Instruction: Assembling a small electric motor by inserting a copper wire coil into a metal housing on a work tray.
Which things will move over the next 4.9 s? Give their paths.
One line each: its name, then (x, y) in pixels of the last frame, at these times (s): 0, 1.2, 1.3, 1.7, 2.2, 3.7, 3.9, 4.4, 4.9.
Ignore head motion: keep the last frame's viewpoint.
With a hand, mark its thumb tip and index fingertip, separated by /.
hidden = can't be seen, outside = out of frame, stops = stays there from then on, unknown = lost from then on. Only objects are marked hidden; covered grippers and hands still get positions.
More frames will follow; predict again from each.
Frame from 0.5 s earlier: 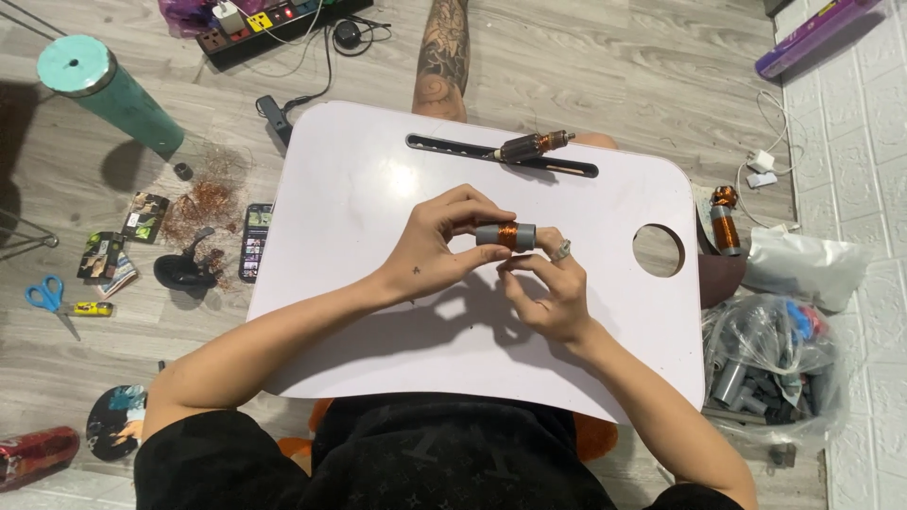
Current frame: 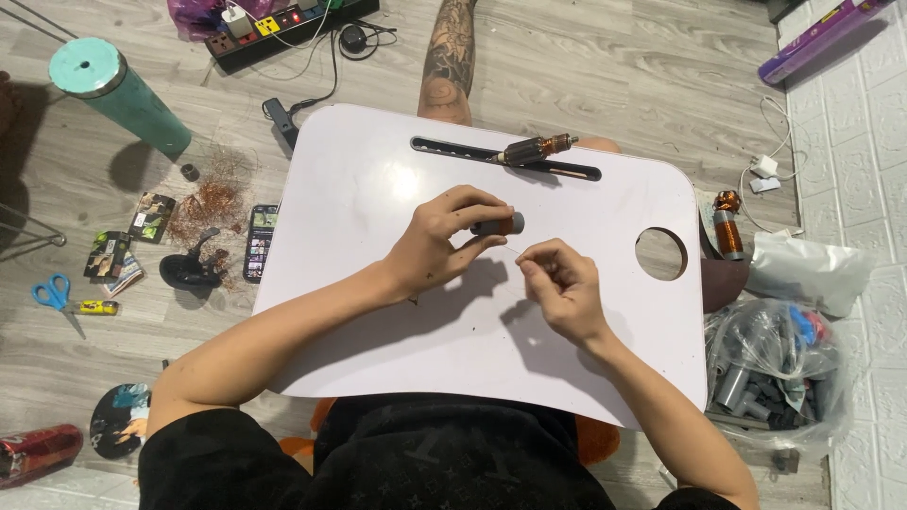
gray tube wound with copper wire: (499, 224) (510, 231) (504, 224) (517, 262) (501, 216) (516, 238) (513, 224) stops
left hand: (503, 235)/(514, 210) (511, 242)/(511, 214) (509, 237)/(510, 217) (508, 274)/(517, 250) (502, 229)/(500, 209) (506, 251)/(510, 222) (509, 238)/(508, 213) (508, 224)/(500, 188) (502, 224)/(506, 200)
right hand: (527, 265)/(520, 264) (508, 259)/(508, 265) (511, 260)/(507, 262) (537, 243)/(530, 244) (512, 263)/(511, 273) (526, 242)/(515, 215) (511, 253)/(518, 204) (520, 236)/(526, 208) (514, 237)/(524, 213)

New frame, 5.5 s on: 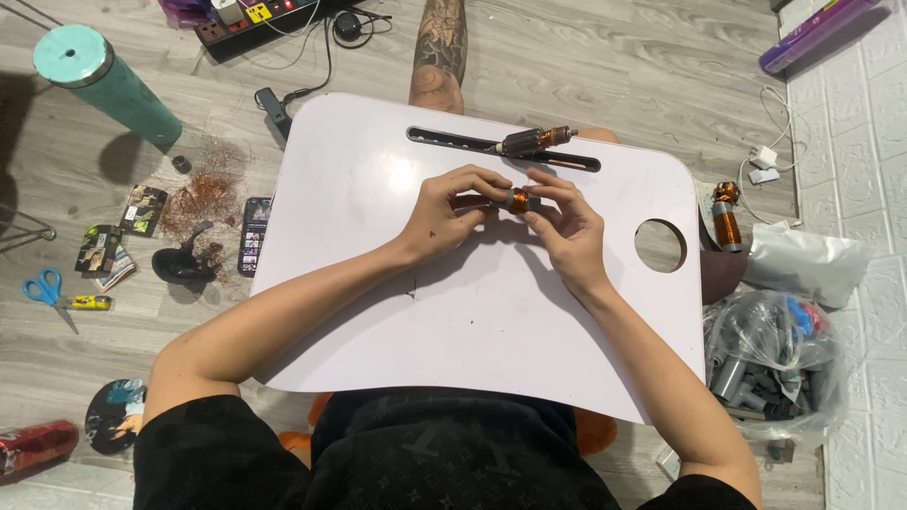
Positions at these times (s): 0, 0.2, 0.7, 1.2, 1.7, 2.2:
gray tube wound with copper wire: (517, 200) (517, 198) (520, 198) (517, 197) (530, 143) (665, 124)
left hand: (497, 208)/(509, 194) (498, 206)/(508, 192) (508, 211)/(505, 177) (499, 202)/(508, 179) (498, 197)/(501, 150) (489, 197)/(491, 158)
right hand: (522, 212)/(528, 187) (519, 211)/(525, 181) (520, 211)/(524, 182) (515, 211)/(516, 180) (530, 153)/(535, 123) (671, 131)/(664, 122)

